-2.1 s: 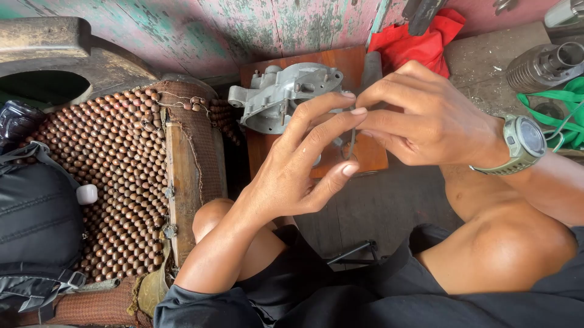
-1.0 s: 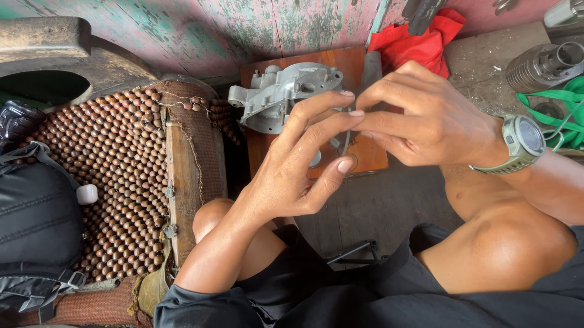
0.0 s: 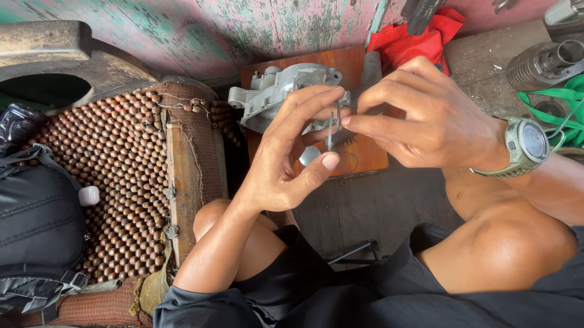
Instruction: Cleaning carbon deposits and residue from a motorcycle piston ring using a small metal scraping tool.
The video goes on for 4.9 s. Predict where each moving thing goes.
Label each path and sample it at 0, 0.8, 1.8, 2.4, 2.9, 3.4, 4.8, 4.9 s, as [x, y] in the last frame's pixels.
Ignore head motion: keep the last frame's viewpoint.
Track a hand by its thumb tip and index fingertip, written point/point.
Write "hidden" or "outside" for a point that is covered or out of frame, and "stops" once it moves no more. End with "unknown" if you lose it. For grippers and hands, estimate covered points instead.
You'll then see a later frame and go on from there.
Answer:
wire brush with dark handle: [378, 110] [380, 108] [384, 108] [385, 108] [384, 109] [387, 105] [389, 103] [384, 108]
left hand: [335, 154]/[340, 97] [328, 147]/[338, 91] [323, 141]/[342, 102] [329, 146]/[347, 107] [328, 145]/[347, 109] [328, 144]/[345, 109] [327, 143]/[337, 89] [328, 143]/[338, 89]
right hand: [365, 117]/[345, 124] [366, 112]/[345, 119] [366, 115]/[349, 118] [367, 114]/[350, 119] [369, 114]/[348, 122] [367, 111]/[350, 118] [371, 106]/[352, 114] [374, 111]/[349, 121]

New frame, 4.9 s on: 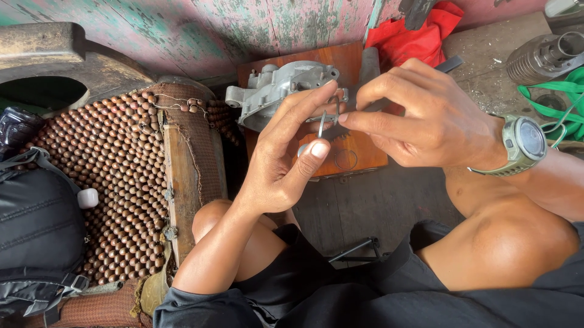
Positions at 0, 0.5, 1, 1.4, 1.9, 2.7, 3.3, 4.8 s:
left hand: [323, 143]/[332, 87] [324, 143]/[333, 90] [324, 143]/[333, 95] [325, 143]/[335, 94] [327, 144]/[335, 98] [326, 144]/[334, 99] stops

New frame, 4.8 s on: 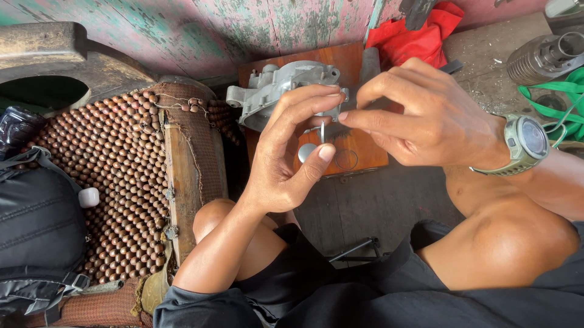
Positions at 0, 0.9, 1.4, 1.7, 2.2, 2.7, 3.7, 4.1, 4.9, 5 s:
left hand: [330, 145]/[336, 102] [330, 142]/[330, 88] [326, 140]/[329, 87] [325, 140]/[328, 90] [334, 142]/[336, 90] [319, 136]/[331, 94] [319, 135]/[333, 96] [320, 134]/[329, 86] stops

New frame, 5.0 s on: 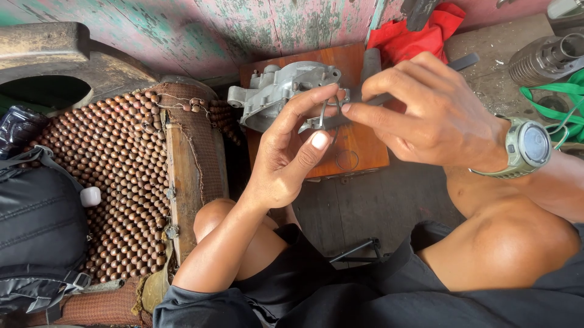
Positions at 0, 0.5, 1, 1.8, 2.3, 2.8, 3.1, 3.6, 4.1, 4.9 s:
wire brush with dark handle: [385, 98] [379, 108] [384, 100] [379, 106] [381, 105] [384, 97] [385, 97] [379, 106] [382, 102] [384, 98]
right hand: [366, 102]/[350, 110] [366, 114]/[344, 120] [367, 104]/[349, 111] [371, 108]/[345, 120] [374, 106]/[345, 120] [369, 100]/[349, 112] [370, 100]/[350, 112] [374, 106]/[345, 121] [371, 102]/[346, 117] [373, 100]/[348, 113]

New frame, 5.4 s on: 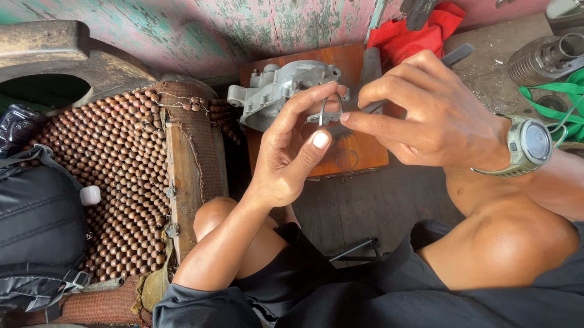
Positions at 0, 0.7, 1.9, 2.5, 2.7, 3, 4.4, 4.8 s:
right hand: [374, 104]/[343, 118] [366, 101]/[342, 113] [367, 104]/[342, 115] [367, 105]/[346, 116] [363, 110]/[344, 120] [365, 107]/[345, 118] [368, 107]/[348, 116] [362, 114]/[347, 118]

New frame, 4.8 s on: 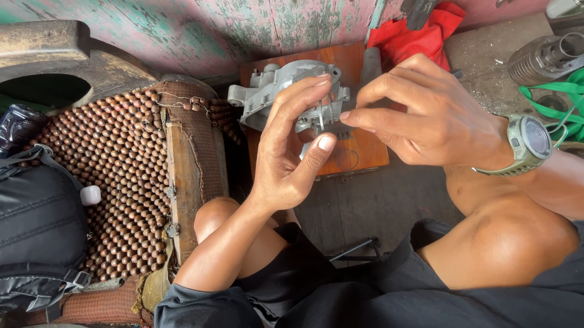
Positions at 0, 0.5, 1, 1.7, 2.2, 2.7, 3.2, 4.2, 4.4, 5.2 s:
wire brush with dark handle: [377, 105] [377, 103] [377, 106] [376, 106] [377, 103] [363, 116] [353, 128] [350, 132] [349, 133] [354, 131]
left hand: [328, 135]/[327, 89] [333, 137]/[335, 95] [336, 139]/[335, 97] [331, 142]/[335, 98] [332, 142]/[335, 97] [332, 148]/[335, 96] [331, 144]/[333, 96] [334, 146]/[335, 97] [333, 145]/[332, 96] [335, 147]/[337, 98]
right hand: [363, 113]/[347, 118] [363, 107]/[346, 117] [366, 112]/[346, 119] [365, 110]/[345, 120] [357, 114]/[349, 114] [367, 112]/[351, 112] [365, 122]/[347, 115] [359, 130]/[345, 120] [354, 129]/[343, 127] [361, 128]/[352, 113]

